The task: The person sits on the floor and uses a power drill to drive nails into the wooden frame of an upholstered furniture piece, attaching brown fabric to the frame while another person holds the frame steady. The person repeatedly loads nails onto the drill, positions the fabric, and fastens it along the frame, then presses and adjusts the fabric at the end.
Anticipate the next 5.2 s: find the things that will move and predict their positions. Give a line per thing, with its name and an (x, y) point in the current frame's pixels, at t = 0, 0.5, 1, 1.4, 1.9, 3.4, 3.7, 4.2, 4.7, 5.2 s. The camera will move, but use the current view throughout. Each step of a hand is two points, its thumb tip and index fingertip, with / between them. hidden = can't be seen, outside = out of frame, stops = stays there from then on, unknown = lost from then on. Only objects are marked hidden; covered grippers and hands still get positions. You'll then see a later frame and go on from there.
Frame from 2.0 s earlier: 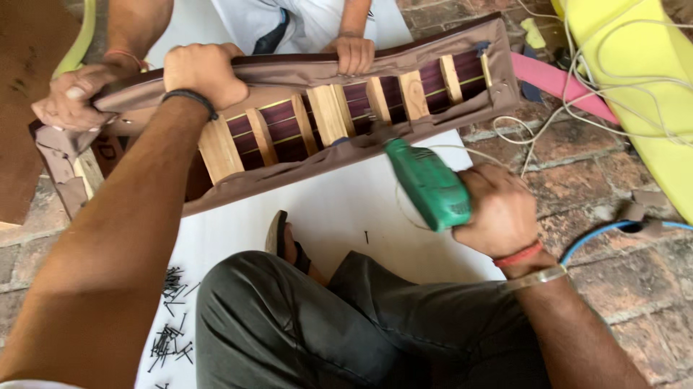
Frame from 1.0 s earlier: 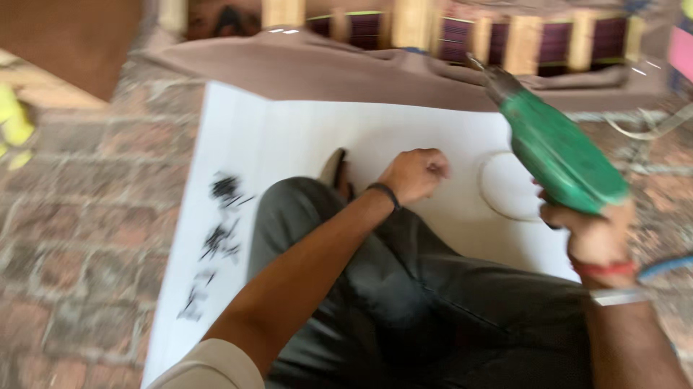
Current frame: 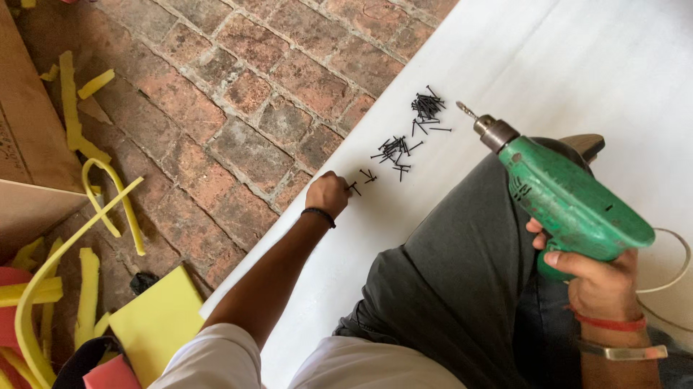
green power drill: (565, 197) (601, 225) outside outside outside outside outside outside outside outside
black screw: hidden (352, 161) (689, 209) (622, 205) hidden outside outside outside outside outside
left hand: (349, 191)/(344, 188) (353, 165)/(350, 166) (678, 214)/(665, 215) (609, 206)/(590, 205) (608, 221)/(608, 221) outside outside outside outside outside
right hand: (555, 253)/(551, 210) (575, 279)/(580, 229) outside outside outside outside outside outside outside (682, 280)/outside

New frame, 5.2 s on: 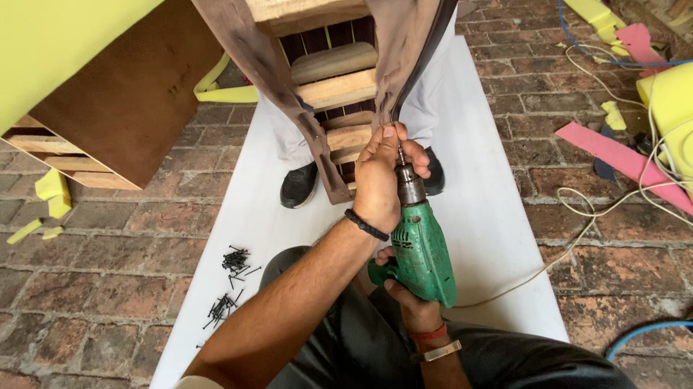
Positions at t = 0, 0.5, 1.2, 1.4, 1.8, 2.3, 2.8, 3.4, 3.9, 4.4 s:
green power drill: (422, 251) (417, 253) (414, 249) (414, 250) (415, 250) (427, 256) (427, 254) (424, 252) (402, 202) (399, 201)
black screw: (394, 125) (388, 128) (380, 124) (381, 121) (385, 119) (402, 119) (406, 118) (400, 112) (363, 36) (367, 49)
left hand: (388, 125)/(407, 137) (382, 131)/(399, 141) (377, 130)/(394, 138) (377, 129)/(395, 137) (380, 128)/(397, 138) (398, 128)/(415, 141) (402, 128)/(421, 142) (396, 121)/(415, 133) (366, 44)/(387, 54) (384, 71)/(390, 59)
right hand: (388, 286)/(391, 251) (384, 291)/(385, 254) (381, 288)/(383, 253) (379, 287)/(382, 252) (378, 288)/(380, 253) (386, 280)/(395, 256) (386, 280)/(396, 256) (384, 279)/(392, 253) (379, 258)/(362, 223) (377, 253)/(361, 224)

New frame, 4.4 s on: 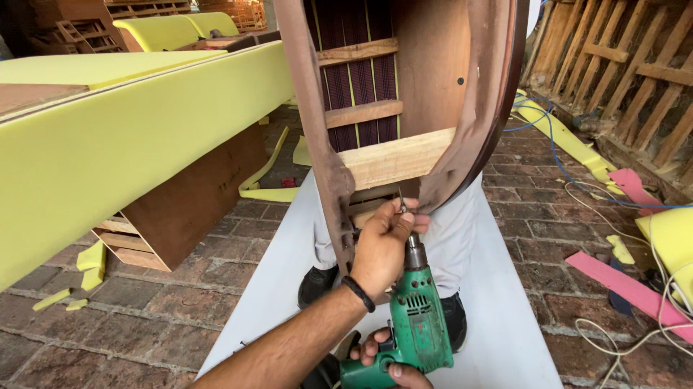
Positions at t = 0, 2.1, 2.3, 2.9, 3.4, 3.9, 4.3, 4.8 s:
green power drill: (419, 319) (379, 128) (374, 126) (374, 145) (380, 135) (375, 229) (466, 352) (496, 337)
wooden frame with brown upholstery: (398, 135) hidden hidden (426, 64) (421, 89) (376, 246) stops
black screw: hidden hidden hidden hidden hidden hidden (397, 388) (406, 342)
right hand: (397, 372)/(382, 338) (388, 23)/outside (383, 52)/(364, 21) (381, 156)/(368, 137) (363, 170)/(353, 154) (363, 244)/(354, 231) outside/(453, 366) outside/(467, 346)

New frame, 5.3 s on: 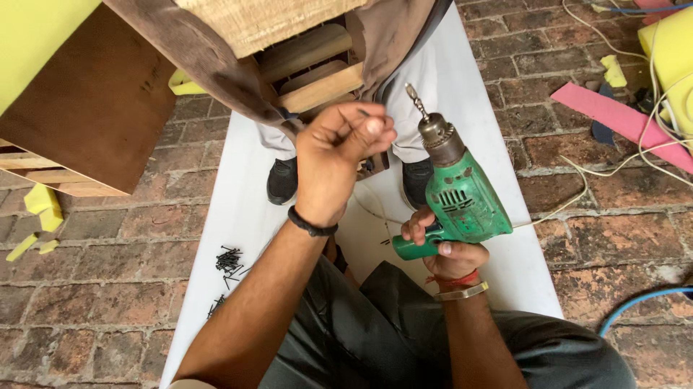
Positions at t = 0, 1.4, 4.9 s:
green power drill: (463, 197) (405, 192) hidden
black screw: (370, 115) (335, 71) hidden
left hand: (379, 126)/(386, 116) (347, 97)/(350, 76) unknown
right hand: (444, 246)/(427, 216) (391, 243)/(374, 212) (289, 35)/outside

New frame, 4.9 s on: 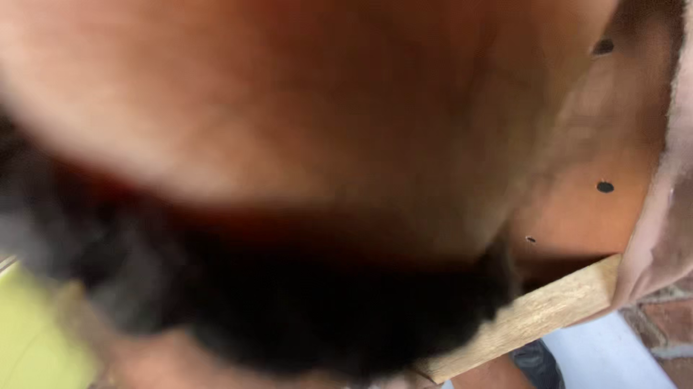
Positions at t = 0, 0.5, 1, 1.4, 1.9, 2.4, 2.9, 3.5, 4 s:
green power drill: hidden (454, 192) outside outside outside outside outside outside outside
black screw: hidden hidden hidden hidden outside (476, 376) (460, 271) (428, 289) (426, 279)
right hand: (396, 260)/(396, 226) (428, 265)/(421, 227) outside outside outside outside outside outside outside

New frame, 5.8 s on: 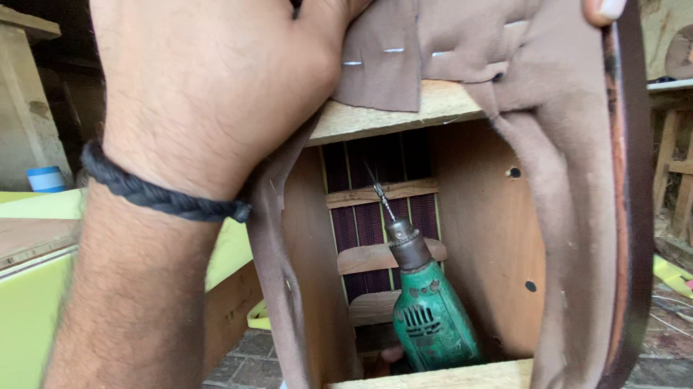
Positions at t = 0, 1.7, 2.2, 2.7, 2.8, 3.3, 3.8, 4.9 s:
green power drill: (433, 313) (395, 327) (393, 310) outside outside outside outside outside
wooden frame with brown upholstery: (439, 205) (481, 223) (446, 340) outside stops
left hand: outside/(304, 7) (386, 23)/(339, 35) unknown
right hand: (476, 50)/(506, 7) (391, 238)/(408, 220) (392, 339)/(407, 321) outside outside outside outside outside

